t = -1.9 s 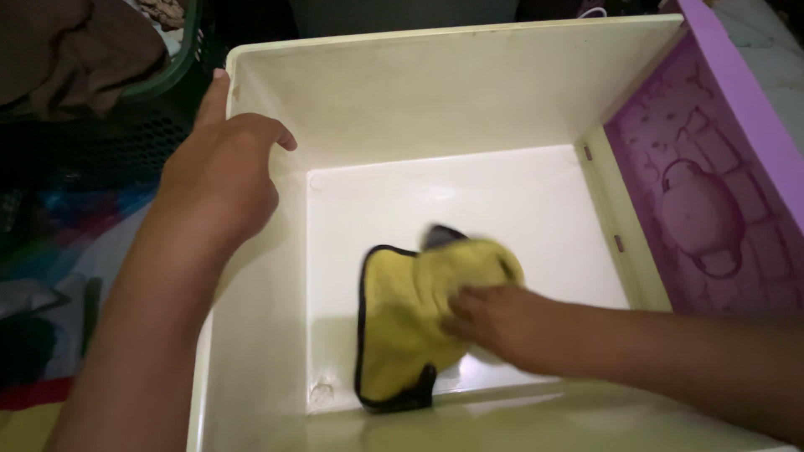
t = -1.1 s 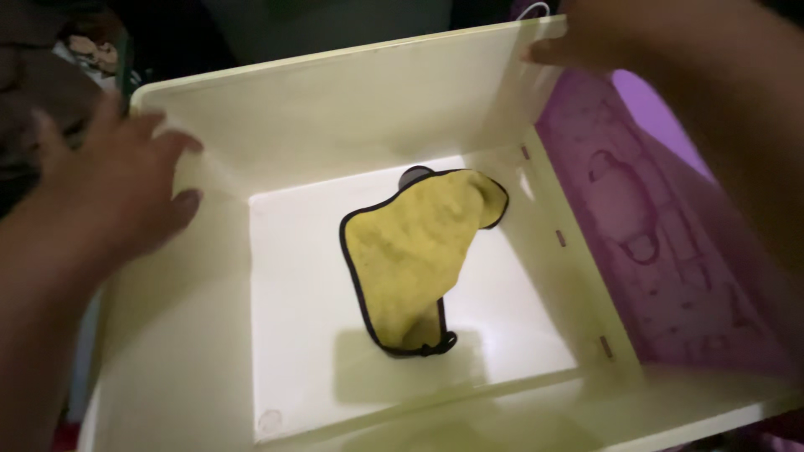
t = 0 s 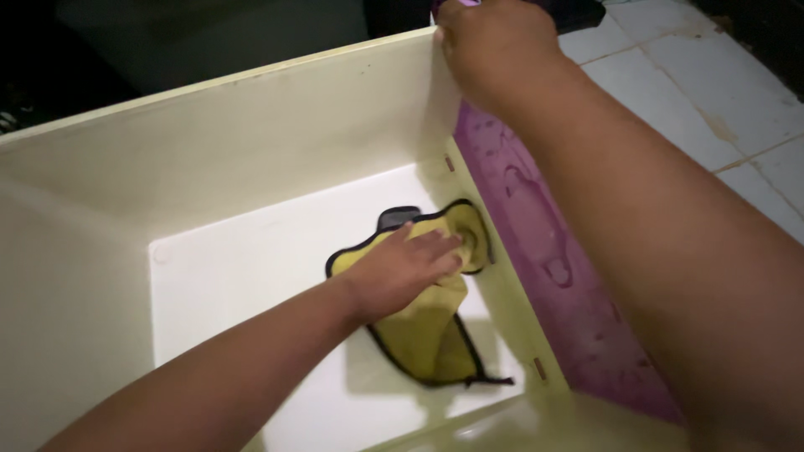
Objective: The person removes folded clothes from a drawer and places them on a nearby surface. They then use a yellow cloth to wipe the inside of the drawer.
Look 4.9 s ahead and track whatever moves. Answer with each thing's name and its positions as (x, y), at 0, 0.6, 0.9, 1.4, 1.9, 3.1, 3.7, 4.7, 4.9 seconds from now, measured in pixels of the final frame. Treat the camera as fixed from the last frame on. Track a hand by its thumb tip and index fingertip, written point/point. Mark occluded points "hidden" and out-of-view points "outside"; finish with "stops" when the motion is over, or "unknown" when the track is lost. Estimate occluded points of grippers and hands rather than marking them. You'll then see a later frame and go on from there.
yellow cloth with black trim: (421, 289) (429, 264) (459, 334) (351, 235) (442, 333) (406, 274) (414, 317) (396, 273) (451, 326)
left hand: (424, 274)/(453, 254) (454, 296)/(452, 225) (467, 379)/(512, 355) (371, 247)/(366, 198) (443, 367)/(480, 325) (413, 291)/(437, 249) (423, 339)/(449, 307) (431, 319)/(418, 243) (465, 378)/(496, 328)
right hand: (440, 31)/(447, 23) (442, 32)/(447, 27) (449, 28)/(452, 24) (445, 21)/(453, 12) (429, 37)/(419, 17) (396, 40)/(428, 19) (397, 38)/(429, 23) (397, 48)/(429, 35) (396, 46)/(428, 32)

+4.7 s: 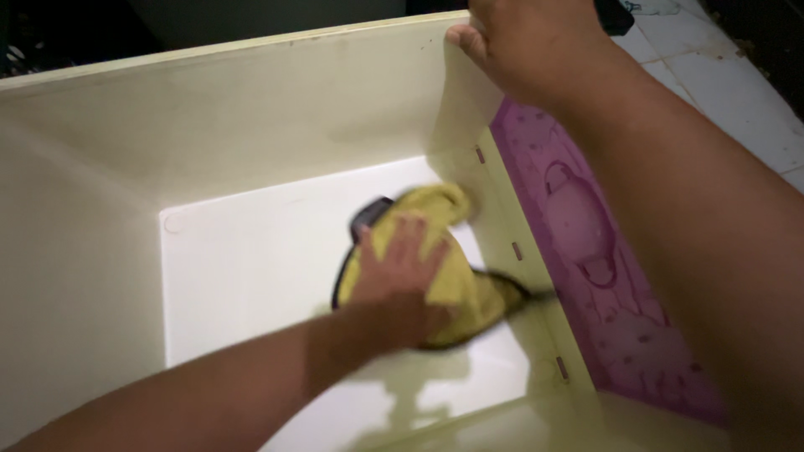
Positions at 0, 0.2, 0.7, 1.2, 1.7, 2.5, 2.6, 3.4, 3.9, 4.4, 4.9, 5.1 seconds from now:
yellow cloth with black trim: (421, 266) (474, 325) (291, 220) (364, 279) (216, 218) (249, 213) (211, 245) (340, 358) (405, 316) (235, 261) (354, 200) (308, 228)
left hand: (453, 316)/(445, 238) (484, 379)/(520, 332) (293, 245)/(306, 201) (364, 304)/(389, 295) (250, 246)/(259, 222) (293, 222)/(297, 217) (283, 255)/(285, 241) (401, 333)/(421, 317) (434, 361)/(432, 352) (316, 258)/(317, 246) (345, 243)/(360, 226) (332, 278)/(341, 240)
right hand: (451, 35)/(484, 25) (451, 32)/(484, 22) (448, 29)/(478, 11) (449, 29)/(475, 2) (452, 20)/outside (460, 23)/(493, 5) (457, 23)/(495, 10) (458, 26)/(497, 17) (463, 21)/(498, 10) (461, 20)/(500, 10) (464, 21)/(496, 11) (464, 19)/(487, 5)

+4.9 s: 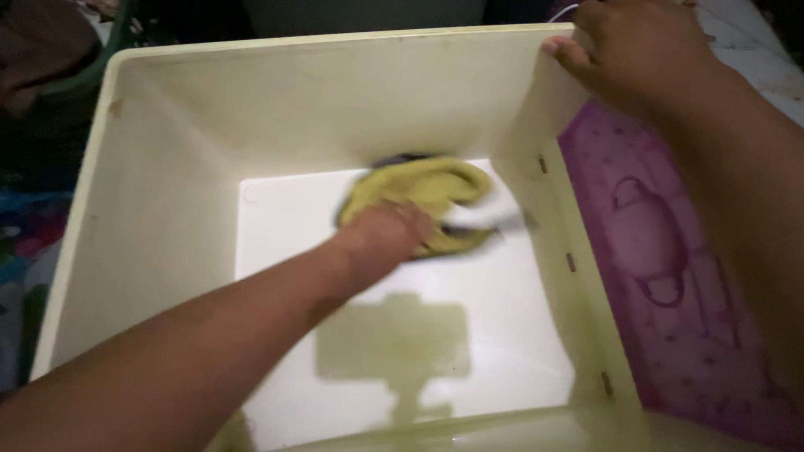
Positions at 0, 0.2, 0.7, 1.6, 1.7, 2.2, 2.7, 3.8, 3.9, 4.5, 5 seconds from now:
yellow cloth with black trim: (415, 203) (369, 226) (469, 346) (515, 199) (515, 201) (551, 346) (488, 197) (481, 203) (485, 205) (537, 313) (365, 210)
left hand: (402, 243)/(416, 229) (386, 275)/(397, 240) (464, 427)/(497, 401) (510, 218)/(521, 199) (511, 221)/(522, 205) (531, 391)/(565, 398) (480, 215)/(497, 209) (482, 228)/(505, 191) (492, 241)/(514, 199) (527, 331)/(551, 327) (370, 254)/(360, 221)
right hand: (549, 43)/(579, 34) (550, 40)/(572, 29) (540, 56)/(569, 49) (540, 57)/(571, 42) (540, 58)/(573, 43) (543, 53)/(576, 42) (542, 54)/(575, 39) (553, 51)/(580, 34) (548, 49)/(576, 29) (548, 49)/(579, 35) (552, 50)/(580, 41)

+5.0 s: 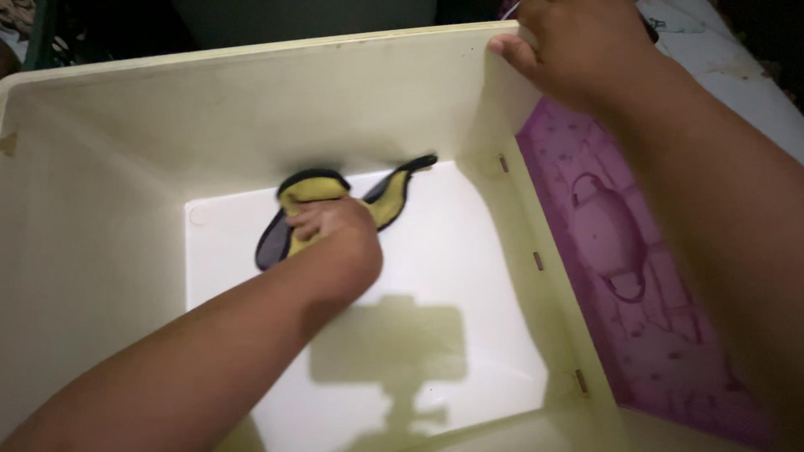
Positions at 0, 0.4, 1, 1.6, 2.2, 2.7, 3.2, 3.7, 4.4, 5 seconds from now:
yellow cloth with black trim: (327, 216) (399, 215) (481, 265) (391, 216) (386, 322) (488, 253) (361, 306) (451, 217) (351, 236) (341, 254)
cream plastic drawer with purple front: (364, 264) (363, 260) (366, 260) (363, 258) (362, 259) (364, 258) (366, 260) (371, 262) (362, 270) (355, 290)
left hand: (334, 260)/(322, 228) (416, 239)/(433, 196) (492, 285)/(516, 266) (401, 250)/(420, 203) (409, 326)/(404, 314) (504, 272)/(505, 268) (374, 303)/(386, 282) (474, 245)/(476, 235) (383, 296)/(387, 278) (132, 86)/(111, 25)
right hand: (495, 42)/(524, 31) (494, 42)/(527, 31) (499, 42)/(529, 34) (495, 37)/(526, 24) (499, 41)/(526, 28) (501, 36)/(533, 42) (502, 40)/(538, 50) (503, 38)/(539, 43) (497, 36)/(530, 21) (499, 38)/(531, 23)

